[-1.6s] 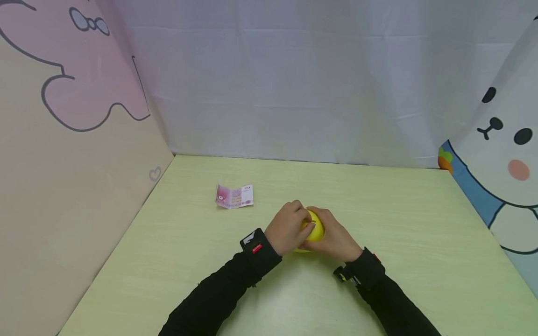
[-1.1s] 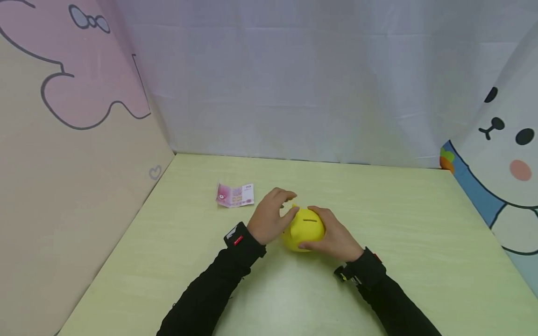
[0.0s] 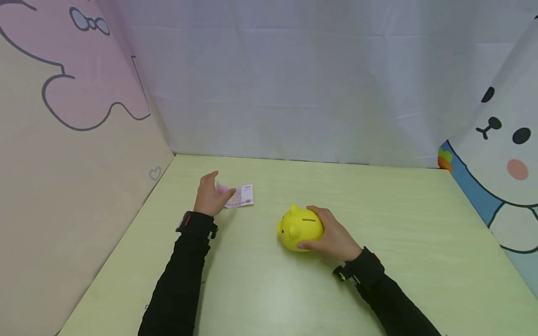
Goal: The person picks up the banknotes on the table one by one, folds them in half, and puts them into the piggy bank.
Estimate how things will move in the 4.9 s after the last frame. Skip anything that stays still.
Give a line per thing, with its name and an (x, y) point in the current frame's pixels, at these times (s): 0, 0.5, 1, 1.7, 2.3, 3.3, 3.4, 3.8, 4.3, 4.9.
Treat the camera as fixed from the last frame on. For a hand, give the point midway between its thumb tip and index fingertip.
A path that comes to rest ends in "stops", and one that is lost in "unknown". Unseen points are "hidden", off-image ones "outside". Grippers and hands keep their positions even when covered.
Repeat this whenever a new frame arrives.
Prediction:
pink banknote: (238, 196) (238, 196) (233, 196) (238, 194) (254, 186) (296, 181) (297, 181) (301, 180) (309, 183) (306, 186)
left hand: (224, 181) (213, 188) (211, 193) (214, 191) (230, 185) (263, 184) (264, 184) (267, 187) (283, 196) (290, 201)

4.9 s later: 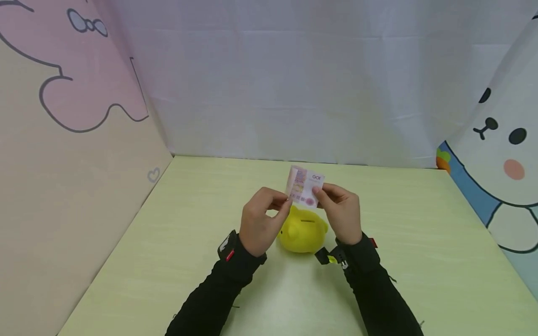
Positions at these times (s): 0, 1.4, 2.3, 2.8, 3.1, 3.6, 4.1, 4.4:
pink banknote: (304, 187) (295, 189) (294, 189) (299, 190) (299, 192) (299, 193) (295, 194) (292, 193)
left hand: (289, 202) (307, 211) (306, 211) (296, 201) (281, 188) (284, 193) (281, 194) (278, 192)
right hand: (313, 187) (308, 188) (305, 193) (310, 191) (312, 190) (310, 191) (307, 192) (305, 194)

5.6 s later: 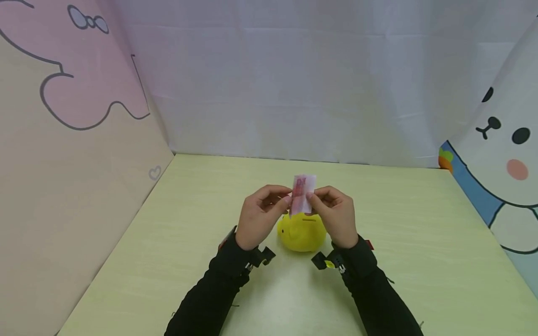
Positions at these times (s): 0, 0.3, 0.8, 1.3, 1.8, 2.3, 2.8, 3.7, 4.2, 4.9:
left hand: (290, 196) (294, 197) (297, 198) (300, 196) (298, 194) (296, 194) (299, 195) stops

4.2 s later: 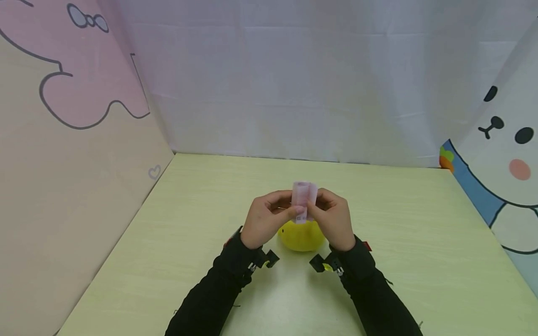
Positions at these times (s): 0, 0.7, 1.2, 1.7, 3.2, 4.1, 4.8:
left hand: (301, 202) (297, 202) (296, 201) (295, 201) (290, 197) (290, 198) (293, 203)

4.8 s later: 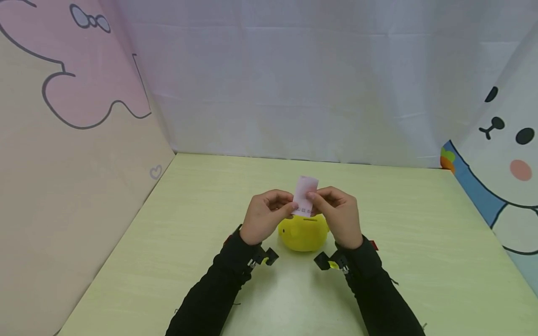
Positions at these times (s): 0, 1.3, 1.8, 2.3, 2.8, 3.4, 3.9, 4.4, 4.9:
left hand: (295, 204) (299, 201) (301, 204) (302, 205) (301, 207) (303, 210) stops

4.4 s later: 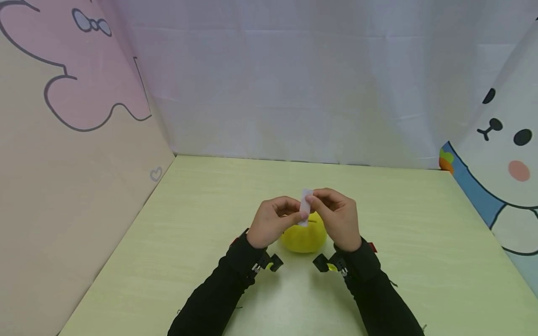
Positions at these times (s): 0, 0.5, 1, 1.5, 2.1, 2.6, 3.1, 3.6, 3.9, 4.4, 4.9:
pink banknote: (305, 206) (307, 204) (305, 203) (305, 202) (307, 201) (315, 200) (319, 203) (316, 208) (315, 209) (313, 212) (312, 213)
left hand: (306, 213) (306, 213) (304, 212) (303, 211) (298, 203) (294, 212) (300, 221) stops
right hand: (308, 197) (310, 195) (306, 199) (306, 201) (308, 199) (317, 200) (320, 202) (318, 208) (316, 209) stops

